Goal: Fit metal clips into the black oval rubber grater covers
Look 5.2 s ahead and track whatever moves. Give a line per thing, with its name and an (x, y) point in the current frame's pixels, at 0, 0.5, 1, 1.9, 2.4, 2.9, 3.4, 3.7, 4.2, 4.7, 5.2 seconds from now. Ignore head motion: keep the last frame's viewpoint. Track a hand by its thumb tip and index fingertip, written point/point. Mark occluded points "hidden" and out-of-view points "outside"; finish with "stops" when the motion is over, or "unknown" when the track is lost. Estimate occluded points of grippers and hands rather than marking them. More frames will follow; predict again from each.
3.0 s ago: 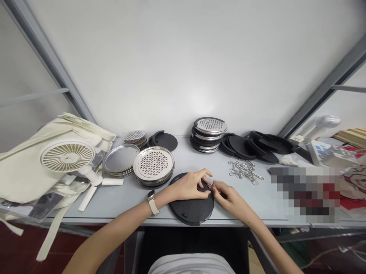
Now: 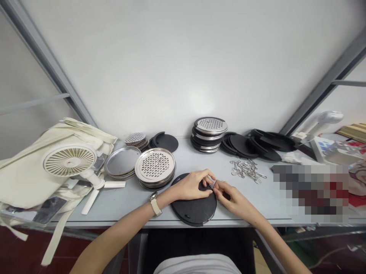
black oval grater cover: (194, 200) (193, 200) (193, 199) (193, 193) stops
small metal clip: (212, 186) (212, 185) (211, 185) (208, 170) (209, 171) (207, 169) (208, 172) stops
right hand: (214, 190)/(220, 198) (214, 189)/(220, 198) (214, 186)/(219, 195) (211, 171)/(216, 178) (210, 170)/(216, 179) (210, 169)/(207, 170) (211, 173)/(207, 171) (211, 174)/(207, 172) (211, 173)/(208, 172) (211, 173)/(208, 172) (211, 174)/(205, 171)

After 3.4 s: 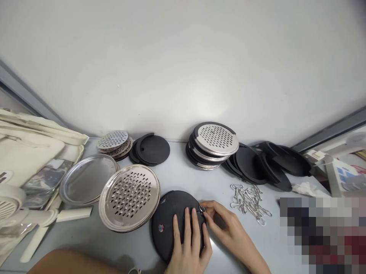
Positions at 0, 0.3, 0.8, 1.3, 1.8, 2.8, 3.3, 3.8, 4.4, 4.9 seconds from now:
left hand: (207, 245)/(205, 228) (207, 244)/(205, 228) (206, 243)/(205, 228) (207, 246)/(204, 228) (207, 245)/(204, 228) (207, 245)/(204, 227) (206, 239)/(204, 227) stops

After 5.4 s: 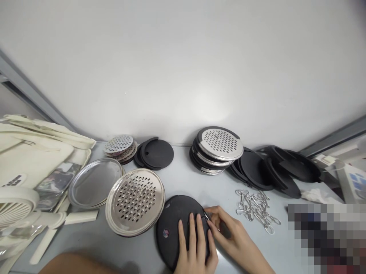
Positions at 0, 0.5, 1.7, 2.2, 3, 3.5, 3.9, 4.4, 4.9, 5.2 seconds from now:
left hand: (212, 246)/(210, 234) (212, 246)/(210, 234) (212, 244)/(211, 234) (212, 246)/(209, 234) (212, 245)/(210, 234) (213, 247)/(210, 234) (214, 251)/(209, 234) (214, 256)/(211, 234) stops

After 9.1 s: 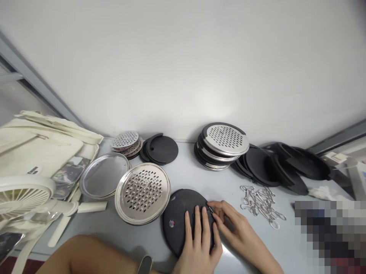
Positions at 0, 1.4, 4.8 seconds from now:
right hand: (216, 214)/(208, 206) (217, 212)/(209, 208) (220, 207)/(218, 200)

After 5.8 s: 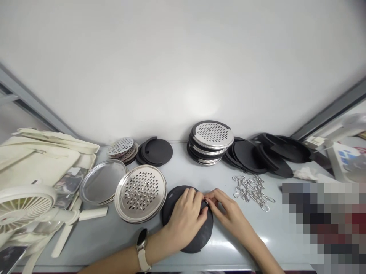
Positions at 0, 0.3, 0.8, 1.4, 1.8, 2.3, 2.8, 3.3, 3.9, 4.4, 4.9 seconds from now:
right hand: (209, 199)/(205, 203) (209, 198)/(207, 201) (209, 195)/(208, 198) (206, 195)/(202, 197) (204, 195)/(202, 200) (210, 199)/(204, 196) (210, 200)/(205, 197) (209, 200)/(209, 204) (209, 201)/(207, 204) (209, 202)/(211, 208) (208, 203)/(212, 210)

